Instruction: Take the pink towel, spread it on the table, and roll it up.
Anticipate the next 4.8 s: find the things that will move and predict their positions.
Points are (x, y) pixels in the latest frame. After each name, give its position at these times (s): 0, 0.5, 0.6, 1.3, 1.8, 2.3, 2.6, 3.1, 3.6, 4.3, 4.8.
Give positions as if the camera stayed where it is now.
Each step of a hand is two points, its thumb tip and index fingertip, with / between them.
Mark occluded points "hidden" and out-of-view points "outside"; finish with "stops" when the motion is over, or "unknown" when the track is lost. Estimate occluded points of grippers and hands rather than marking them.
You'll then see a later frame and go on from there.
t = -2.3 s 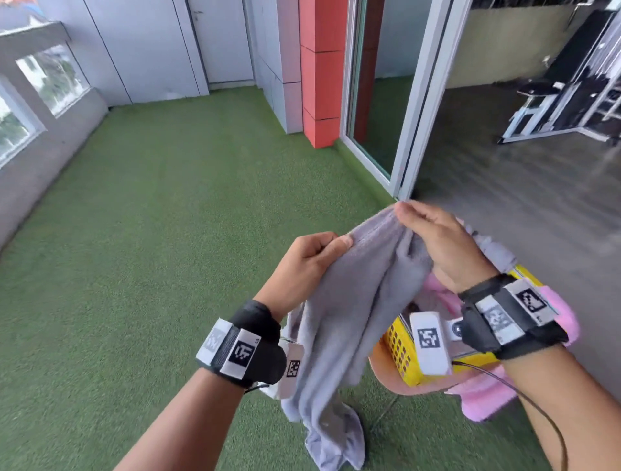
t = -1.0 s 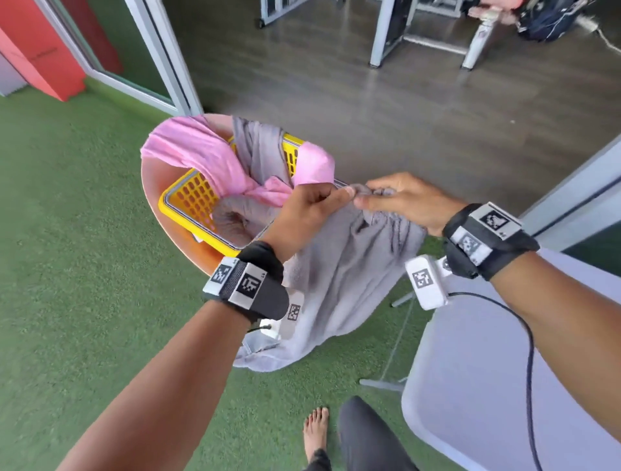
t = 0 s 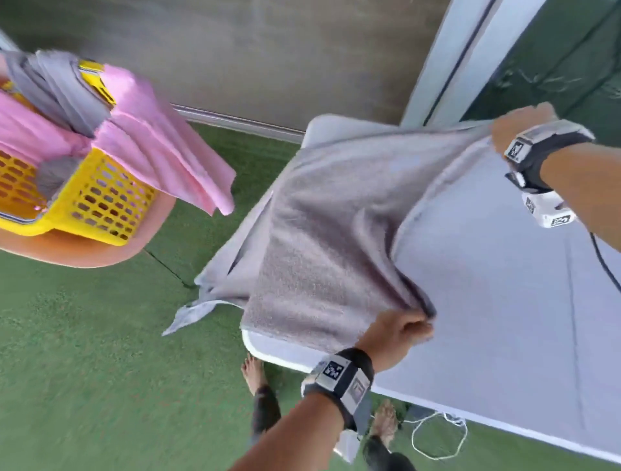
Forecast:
grey towel: (325, 238) (392, 273) (388, 269) (428, 245) outside outside outside outside outside (535, 303) (527, 311)
left hand: (434, 332)/(423, 344) (432, 390)/(433, 316) (434, 383)/(434, 311) (553, 372)/(539, 296) outside outside outside outside outside (293, 361)/(304, 341) (228, 364)/(236, 371)
right hand: (515, 151)/(514, 151) (453, 261)/(463, 225) (450, 254)/(463, 219) (528, 239)/(532, 204) outside outside outside outside outside (446, 394)/(447, 387) (395, 420)/(392, 418)

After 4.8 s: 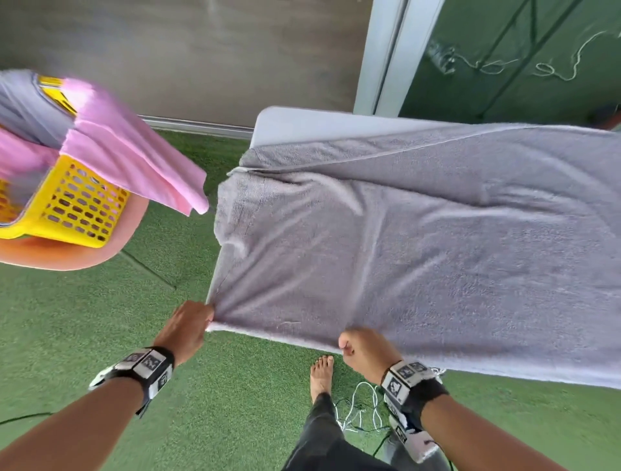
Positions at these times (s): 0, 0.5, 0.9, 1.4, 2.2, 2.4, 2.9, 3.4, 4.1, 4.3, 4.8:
grey towel: (451, 253) (445, 242) (445, 242) (445, 242) (445, 242) (445, 242) (445, 242) (445, 242) (436, 235) (426, 231) (423, 215)

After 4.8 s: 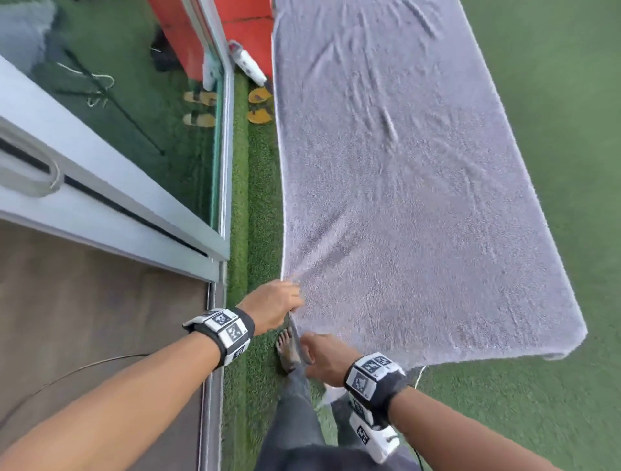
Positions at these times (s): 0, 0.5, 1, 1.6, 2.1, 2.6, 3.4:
left hand: (288, 301)/(292, 313) (275, 324)/(289, 326) unknown
right hand: (308, 365)/(304, 356) (294, 384)/(289, 368) unknown

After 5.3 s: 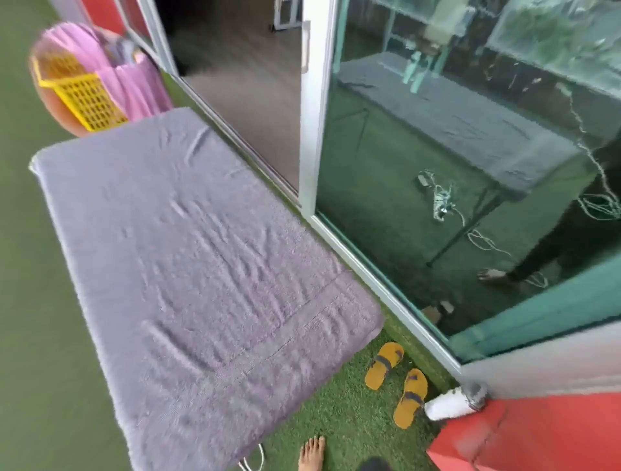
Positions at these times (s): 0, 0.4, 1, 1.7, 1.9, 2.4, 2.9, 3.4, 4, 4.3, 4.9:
grey towel: (199, 267) (199, 267) (219, 274) (241, 301) (238, 297) (222, 275) (215, 266) (212, 256) (200, 243) stops

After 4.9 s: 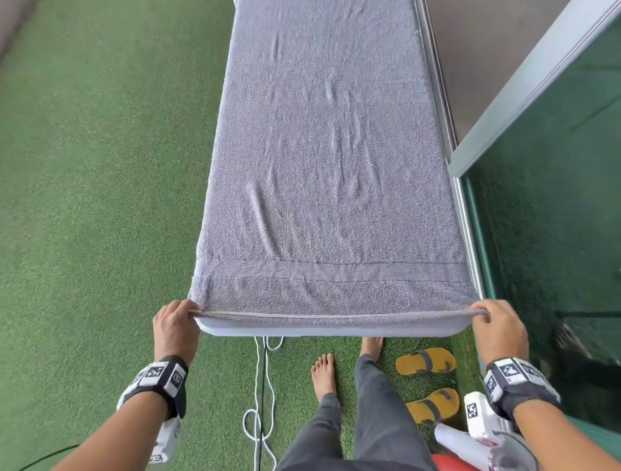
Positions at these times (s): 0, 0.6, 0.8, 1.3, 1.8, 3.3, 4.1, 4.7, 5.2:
grey towel: (332, 146) (332, 163) (331, 160) (330, 142) stops
left hand: (188, 317)/(198, 314) (182, 304)/(188, 296) (197, 316)/(203, 298) (218, 310)/(226, 308) (221, 320)/(231, 302) (217, 298)/(225, 289) (217, 301)/(231, 289) (220, 290)/(226, 281) (226, 295)/(233, 294)
right hand: (482, 319)/(472, 314) (477, 303)/(469, 304) (469, 310)/(466, 300) (450, 318)/(443, 310) (437, 330)/(432, 316) (442, 302)/(437, 295) (436, 304)/(428, 294) (438, 293)/(433, 286) (427, 297)/(419, 289)

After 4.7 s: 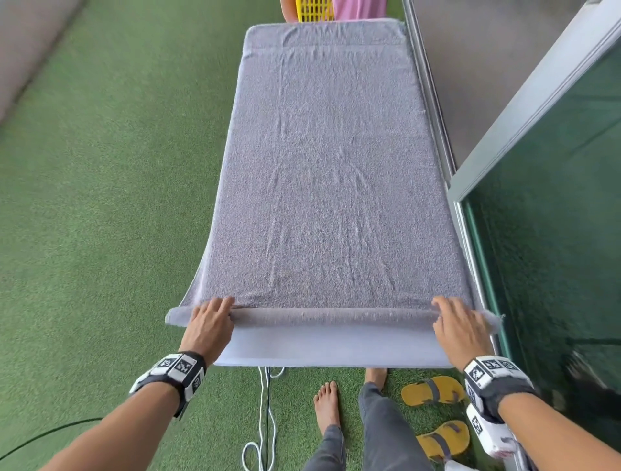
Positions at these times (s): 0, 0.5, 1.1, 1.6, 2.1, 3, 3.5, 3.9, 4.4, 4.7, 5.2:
grey towel: (334, 175) (332, 174) (331, 171) (331, 200) (334, 195) (331, 204) (331, 213) (331, 219) (332, 213) (331, 205) (332, 207)
left hand: (224, 319)/(230, 309) (229, 323)/(236, 322) (231, 317)/(238, 299) (232, 355)/(236, 359) (240, 363)/(242, 330) (243, 339)/(248, 336) (237, 344)/(247, 334) (241, 351)/(249, 346) (253, 350)/(255, 340) (258, 335)/(252, 312) (257, 351)/(251, 312)
right hand: (442, 322)/(436, 315) (431, 327)/(422, 318) (428, 324)/(421, 299) (436, 366)/(430, 347) (428, 368)/(425, 332) (423, 343)/(413, 329) (423, 350)/(417, 330) (423, 368)/(414, 348) (417, 350)/(411, 329) (410, 346)/(407, 313) (411, 350)/(407, 314)

